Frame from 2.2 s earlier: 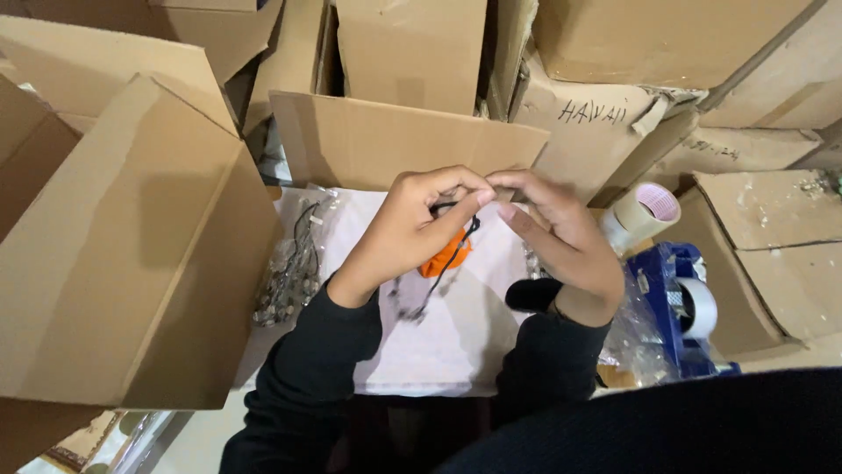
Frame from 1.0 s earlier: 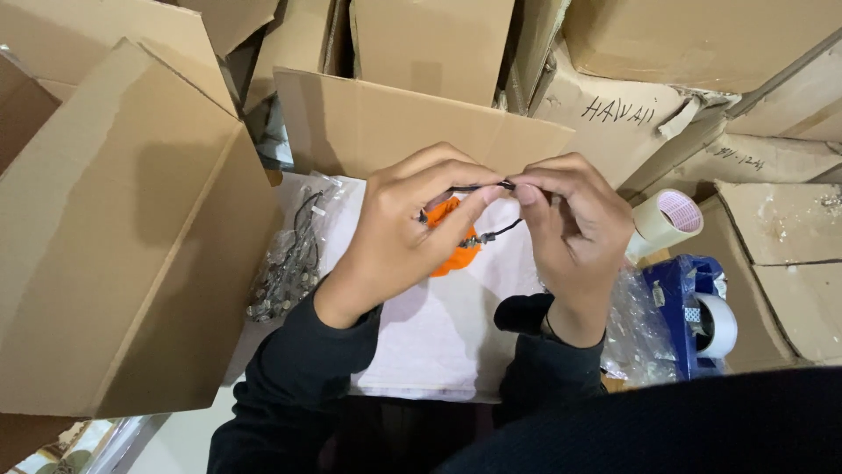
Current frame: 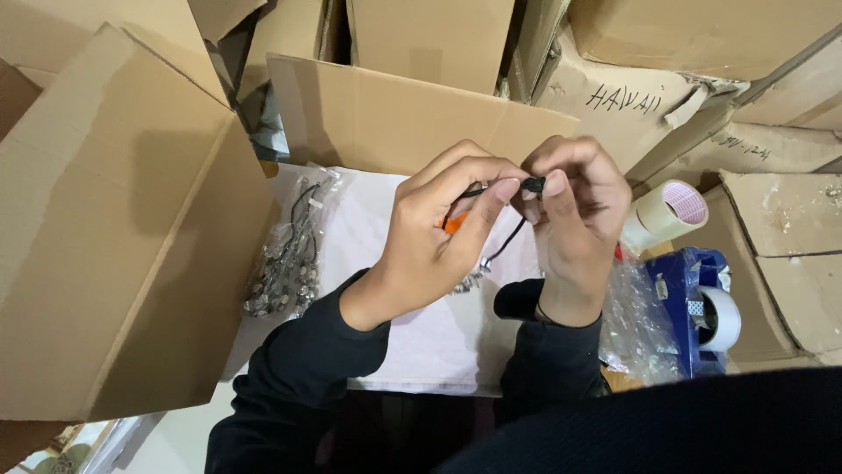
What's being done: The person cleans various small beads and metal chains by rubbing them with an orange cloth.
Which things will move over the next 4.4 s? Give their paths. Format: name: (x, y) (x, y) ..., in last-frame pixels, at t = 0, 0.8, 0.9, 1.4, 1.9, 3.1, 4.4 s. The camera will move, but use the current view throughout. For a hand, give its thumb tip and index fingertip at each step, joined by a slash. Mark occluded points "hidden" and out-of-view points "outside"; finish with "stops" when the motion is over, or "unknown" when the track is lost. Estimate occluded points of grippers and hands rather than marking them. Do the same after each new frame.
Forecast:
black cord necklace with metal beads: (484, 265) (517, 223) (520, 220) (510, 160) (515, 160) (400, 234) (400, 260)
orange cloth: (455, 224) (455, 224) (455, 224) hidden hidden (444, 233) (483, 116)
left hand: (510, 183)/(522, 183) (520, 189)/(520, 170) (521, 193)/(521, 173) (496, 169)/(508, 145) (500, 165)/(513, 145) (412, 132)/(411, 155) (482, 145)/(484, 168)
right hand: (554, 175)/(538, 171) (543, 176)/(534, 164) (545, 178)/(538, 167) (526, 163)/(524, 152) (535, 155)/(527, 150) (461, 221)/(446, 212) (511, 134)/(498, 106)

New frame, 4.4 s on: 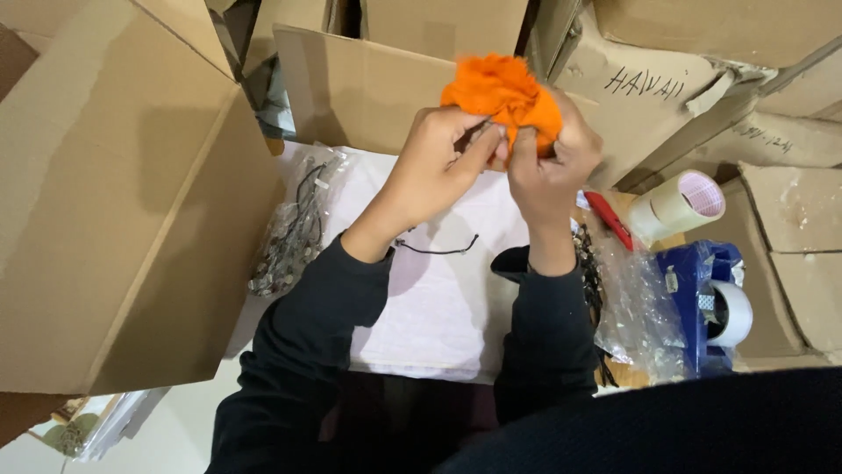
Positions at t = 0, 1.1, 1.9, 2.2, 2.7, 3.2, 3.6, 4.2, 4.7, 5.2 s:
black cord necklace with metal beads: (410, 248) (417, 246) (441, 252) (437, 248) (436, 248) (461, 258) (459, 240) (481, 204) (446, 230) (492, 230)
orange cloth: (504, 99) (581, 92) (605, 99) (535, 104) (624, 86) (596, 106) (548, 83) (493, 140) (494, 153) (488, 165)
left hand: (500, 130)/(501, 155) (503, 118)/(517, 139) (521, 132)/(531, 152) (508, 120)/(499, 158) (518, 117)/(532, 144) (550, 153)/(560, 164) (515, 117)/(531, 128) (502, 101)/(513, 80) (492, 93)/(482, 90) (412, 29)/(392, 29)
right hand: (531, 118)/(519, 89) (603, 99)/(577, 116) (633, 110)/(606, 121) (544, 115)/(556, 87) (661, 100)/(691, 76) (600, 113)/(598, 100) (583, 107)/(568, 92) (510, 113)/(505, 159) (489, 137)/(487, 187) (489, 159)/(501, 190)

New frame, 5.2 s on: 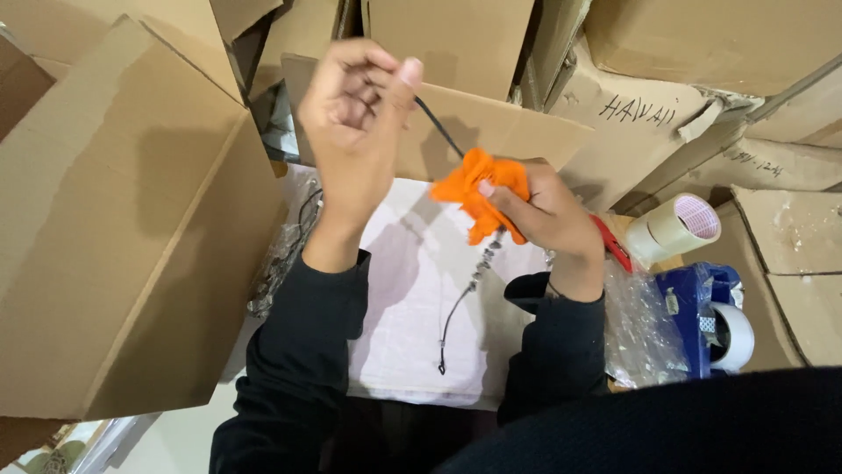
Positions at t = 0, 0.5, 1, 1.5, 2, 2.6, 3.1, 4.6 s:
black cord necklace with metal beads: (488, 254) (452, 254) (425, 239) (449, 243) (491, 223) (494, 178) (465, 204) (476, 184)
orange cloth: (484, 191) (458, 189) (448, 176) (461, 179) (515, 157) (569, 123) (510, 130) (540, 123)
left hand: (412, 67)/(393, 67) (342, 38)/(323, 51) (296, 22)/(280, 42) (237, 15)/(226, 33) (461, 111)/(452, 90) (481, 146)/(494, 144) (480, 145)/(490, 134) (492, 130)/(492, 122)
right hand: (485, 185)/(496, 214) (458, 188)/(457, 198) (452, 169)/(447, 182) (456, 197)/(448, 185) (516, 156)/(503, 160) (578, 124)/(596, 101) (496, 139)/(492, 125) (542, 124)/(555, 111)

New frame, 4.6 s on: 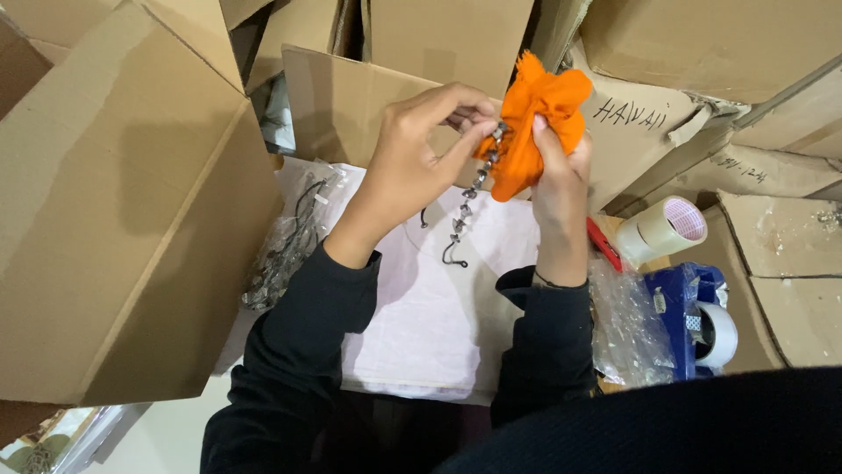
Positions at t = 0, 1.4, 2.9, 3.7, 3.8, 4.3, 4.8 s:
black cord necklace with metal beads: (479, 178) (473, 195) (469, 223) (469, 218) (472, 214) (446, 198) (459, 200)
orange cloth: (538, 122) (517, 146) (499, 149) (514, 145) (514, 139) (510, 115) (493, 130)
left hand: (495, 125)/(496, 117) (492, 128)/(495, 107) (470, 105)/(481, 107) (489, 126)/(494, 124) (491, 119)/(496, 117) (472, 120)/(491, 102) (455, 127)/(483, 97)
right hand: (541, 122)/(553, 110) (506, 151)/(515, 144) (488, 149)/(488, 132) (513, 131)/(505, 121) (514, 127)/(505, 118) (502, 125)/(531, 88) (489, 136)/(495, 111)

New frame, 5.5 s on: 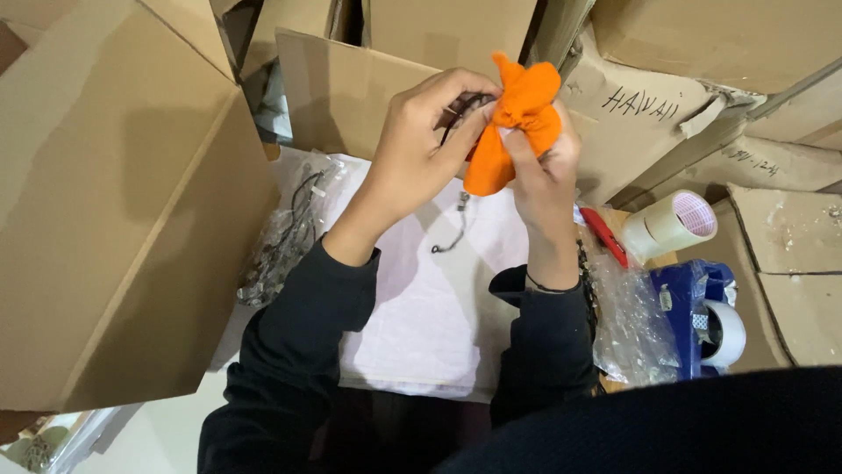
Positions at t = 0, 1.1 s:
black cord necklace with metal beads: (463, 200) (457, 222)
right hand: (510, 126)/(510, 102) (485, 143)/(486, 123)

